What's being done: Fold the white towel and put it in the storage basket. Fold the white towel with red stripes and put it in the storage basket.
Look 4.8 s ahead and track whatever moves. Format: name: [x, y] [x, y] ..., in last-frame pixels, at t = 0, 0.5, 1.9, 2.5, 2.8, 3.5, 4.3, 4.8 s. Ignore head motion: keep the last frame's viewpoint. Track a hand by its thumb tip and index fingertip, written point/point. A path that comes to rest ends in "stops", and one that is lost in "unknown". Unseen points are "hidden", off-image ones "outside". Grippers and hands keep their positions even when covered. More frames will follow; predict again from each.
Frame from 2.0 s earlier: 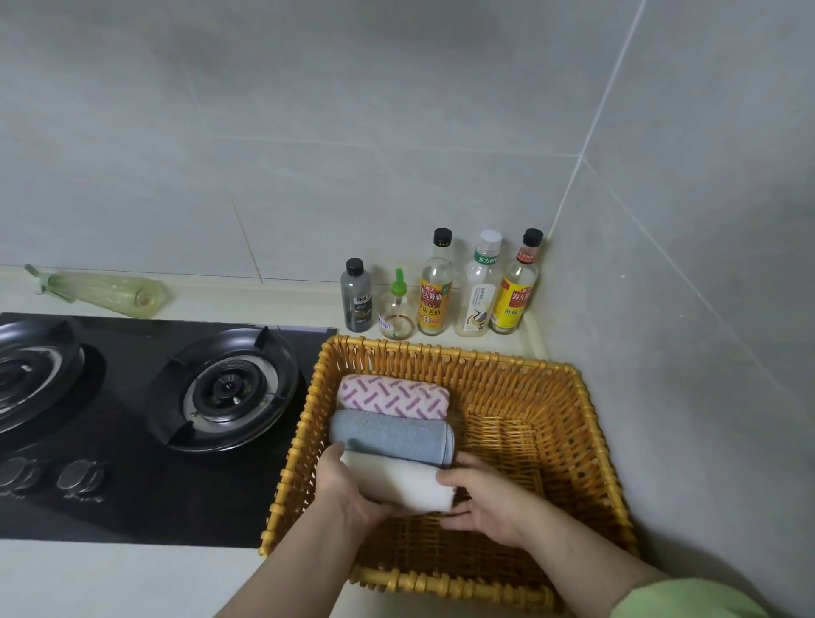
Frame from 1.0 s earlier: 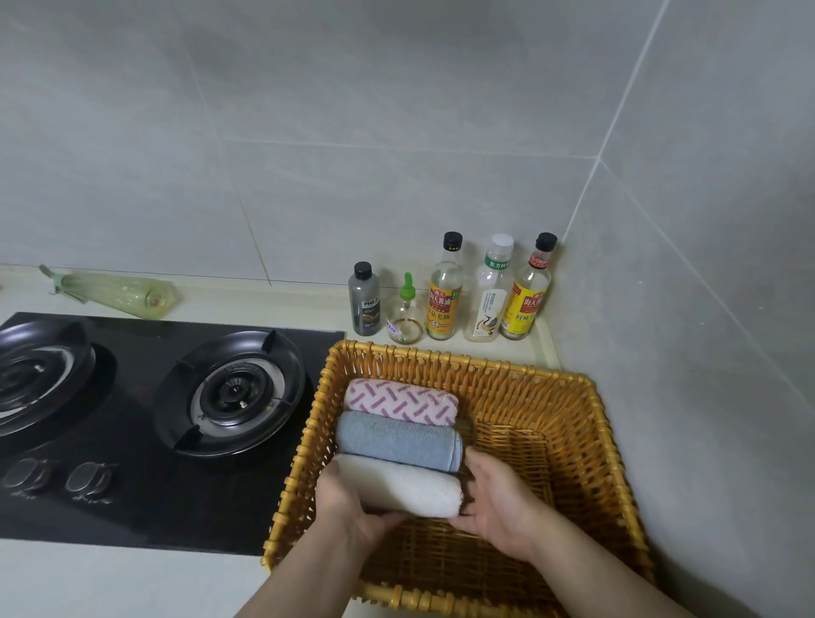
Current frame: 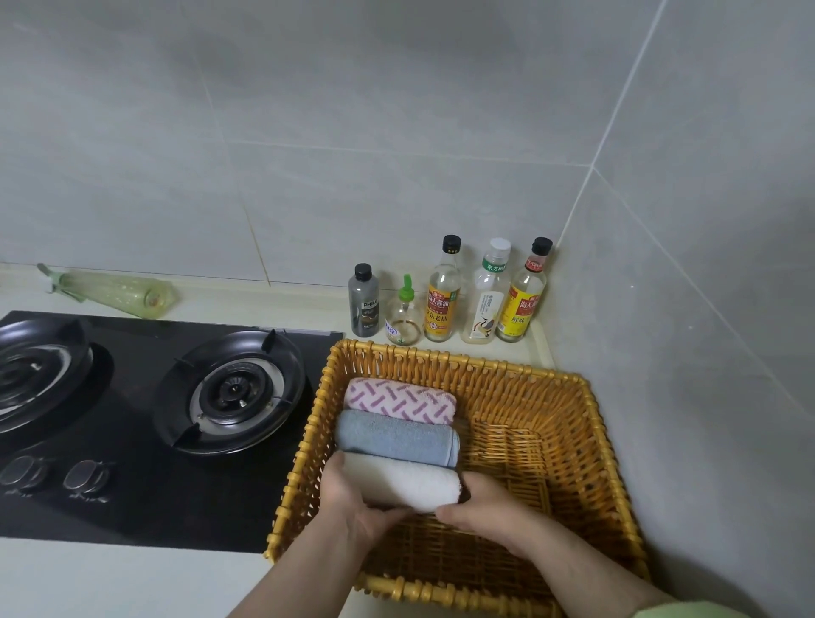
left hand: [352, 444]/[364, 464] [343, 457]/[339, 471] [356, 443]/[354, 470] [354, 419]/[354, 411] [329, 468]/[320, 404] outside unknown
right hand: [435, 518]/[436, 487] [433, 495]/[444, 423] [428, 514]/[442, 421] [456, 454]/[454, 432] [439, 433]/[434, 407] outside unknown

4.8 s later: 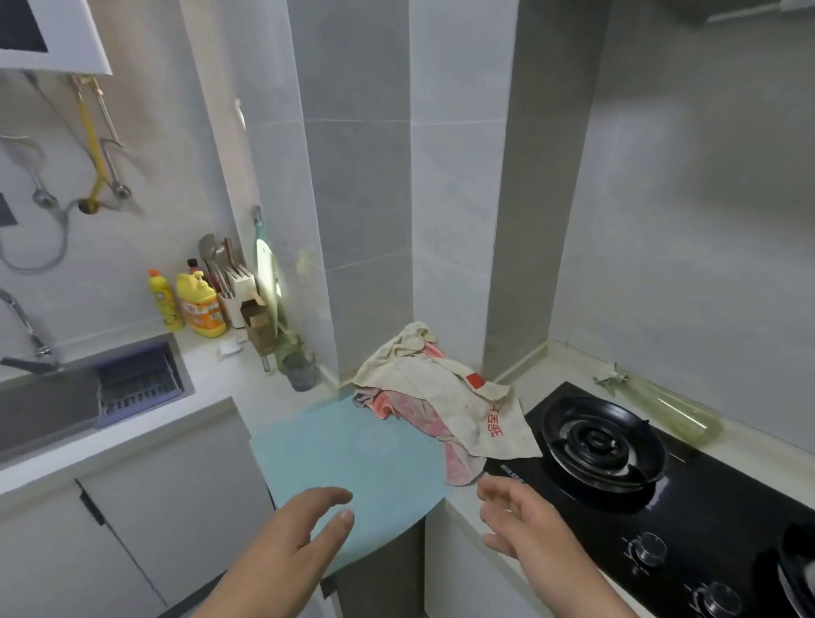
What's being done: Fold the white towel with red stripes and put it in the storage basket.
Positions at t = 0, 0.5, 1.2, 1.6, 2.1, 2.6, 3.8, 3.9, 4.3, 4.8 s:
white towel with red stripe: [443, 394] [443, 394] [443, 394] [443, 394] [442, 402] [429, 384] [354, 402] [358, 419] [368, 448] [363, 437]
left hand: [348, 500]/[354, 487] [349, 393]/[356, 386] [394, 331]/[397, 317] [416, 343]/[423, 318] [421, 339]/[423, 336] [402, 315]/[393, 324] [322, 311]/[324, 327] [328, 332]/[327, 349] [313, 439]/[331, 400] [316, 374]/[319, 377]
right hand: [482, 506]/[475, 482] [442, 422]/[443, 409] [434, 392]/[439, 378] [461, 389]/[474, 375] [469, 382]/[476, 375] [468, 363]/[463, 369] [379, 364]/[370, 374] [379, 391]/[370, 402] [376, 451]/[372, 451] [358, 462]/[354, 441]

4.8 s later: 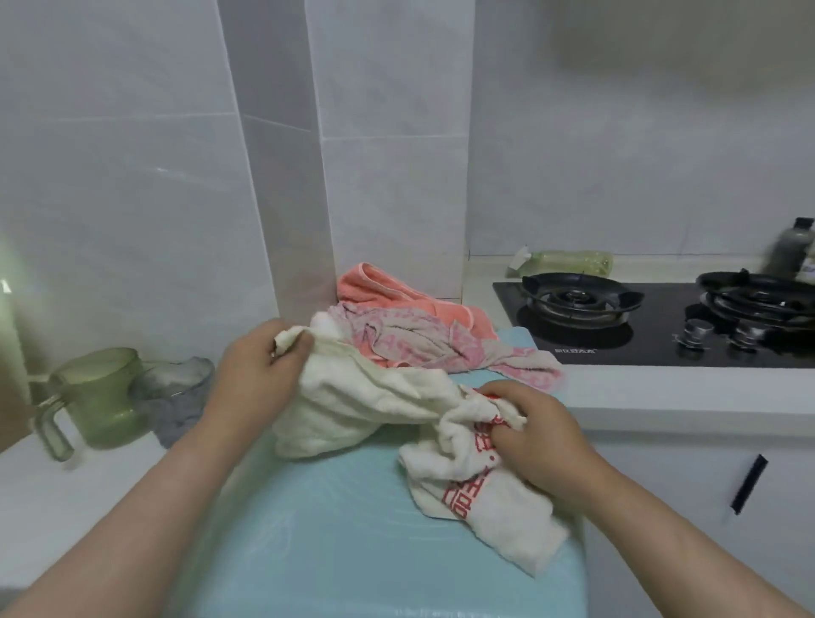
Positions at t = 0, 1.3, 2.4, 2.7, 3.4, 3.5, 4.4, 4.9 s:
white towel with red stripe: [420, 414] [383, 575] [409, 593] [416, 576] [401, 566] [388, 561] [370, 551] [375, 567]
left hand: [309, 332]/[301, 349] [285, 524]/[279, 521] [362, 486]/[391, 436] [369, 491]/[374, 496] [382, 467]/[391, 491] [382, 471]/[393, 474] [349, 497]/[375, 483] [386, 525]/[384, 471]
right hand: [491, 425]/[468, 396] [478, 425]/[462, 422] [486, 447]/[466, 471] [484, 477]/[460, 460] [426, 476]/[414, 506] [412, 487]/[388, 497] [377, 459]/[391, 414] [373, 453]/[396, 467]

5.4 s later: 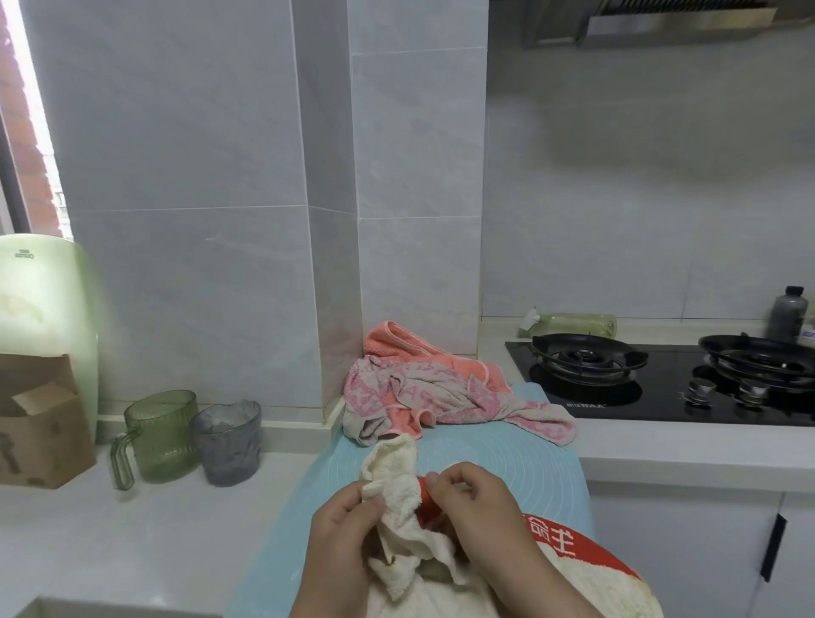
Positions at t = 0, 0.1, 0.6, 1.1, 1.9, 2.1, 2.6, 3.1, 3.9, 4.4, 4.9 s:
white towel with red stripe: [418, 554] [417, 551] [390, 557] [376, 536] [408, 461] [409, 451] [432, 448] [444, 461] [449, 487] [453, 500] [458, 539]
left hand: [391, 496]/[404, 494] [377, 493]/[399, 491] [326, 496]/[334, 482] [291, 432]/[294, 438] [254, 307]/[260, 300] [237, 265]/[239, 260] [201, 264]/[177, 255] [184, 226]/[166, 210] [324, 367]/[326, 375] [346, 426]/[350, 434] [439, 483]/[450, 463]
right hand: [423, 472]/[432, 497] [426, 476]/[435, 496] [449, 522]/[412, 518] [507, 520]/[502, 528] [597, 303]/[604, 304] [618, 256]/[627, 261] [690, 192]/[686, 215] [742, 179]/[750, 179] [585, 381]/[582, 373] [537, 427]/[533, 428] [544, 486]/[536, 491]

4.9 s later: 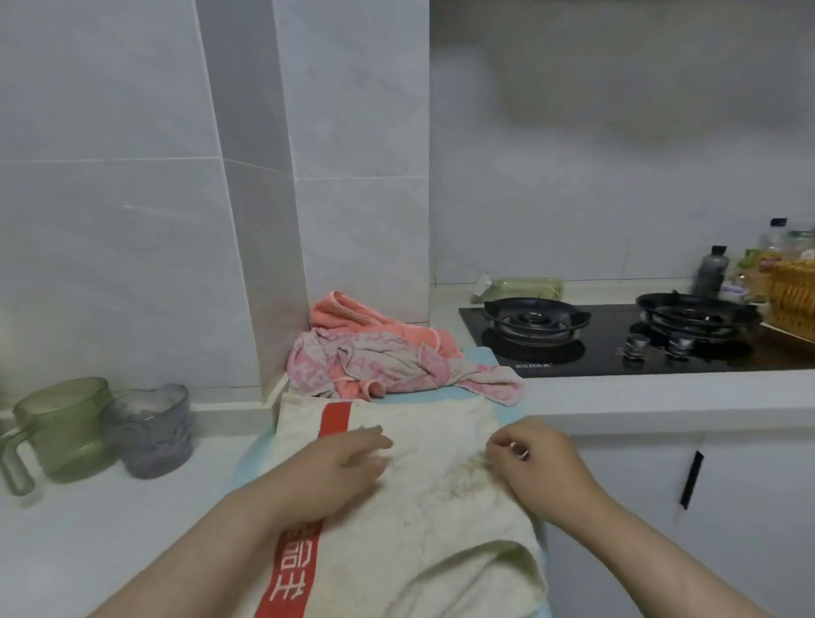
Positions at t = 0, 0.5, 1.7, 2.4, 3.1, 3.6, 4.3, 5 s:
white towel with red stripe: [405, 510] [384, 515] [405, 559] [398, 560] [398, 574] [396, 586] [389, 598] [384, 549]
left hand: [384, 457]/[397, 434] [482, 518]/[497, 480] [423, 521]/[427, 493] outside outside outside outside [239, 489]/[226, 519]
right hand: [491, 450]/[483, 454] [535, 590]/[524, 561] outside outside outside outside outside [508, 450]/[523, 469]

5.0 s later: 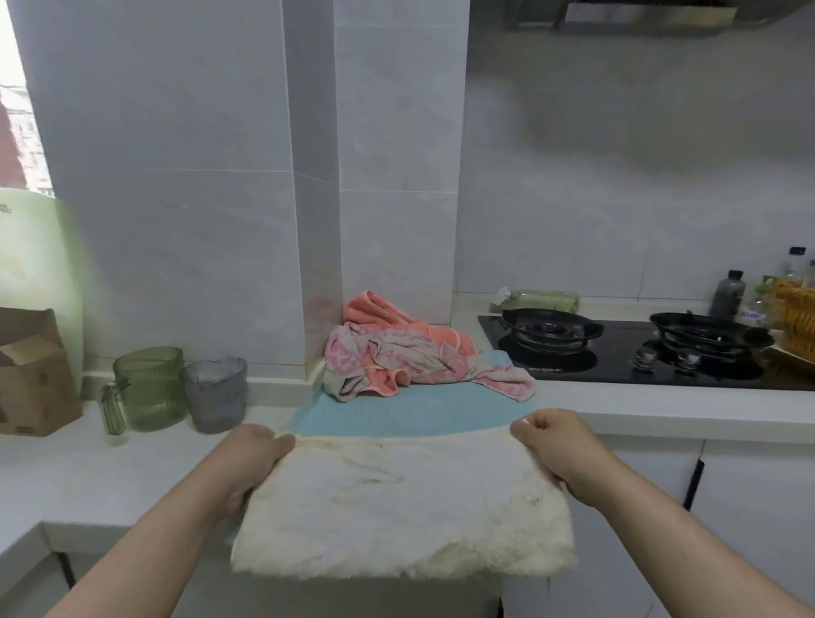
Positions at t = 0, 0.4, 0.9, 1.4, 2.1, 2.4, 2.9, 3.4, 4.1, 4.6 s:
white towel with red stripe: [405, 503] [407, 513] [405, 503] [405, 493] [408, 495] [404, 498] [410, 504] [407, 503] [411, 471] [412, 471]
left hand: [289, 443]/[280, 463] [306, 436]/[315, 435] [291, 432]/[303, 435] [265, 446]/[260, 436] [258, 545]/[270, 533] [271, 523]/[278, 537] [266, 527]/[265, 522] [285, 471]/[295, 485] [321, 418]/[314, 395] [389, 472]/[382, 422]
right hand: [516, 427]/[527, 442] [503, 435]/[502, 447] [502, 428]/[498, 437] [529, 446]/[533, 439] [547, 520]/[541, 526] [536, 511]/[531, 528] [562, 547]/[549, 538] [531, 472]/[520, 488] [510, 428]/[518, 418] [444, 441]/[455, 415]

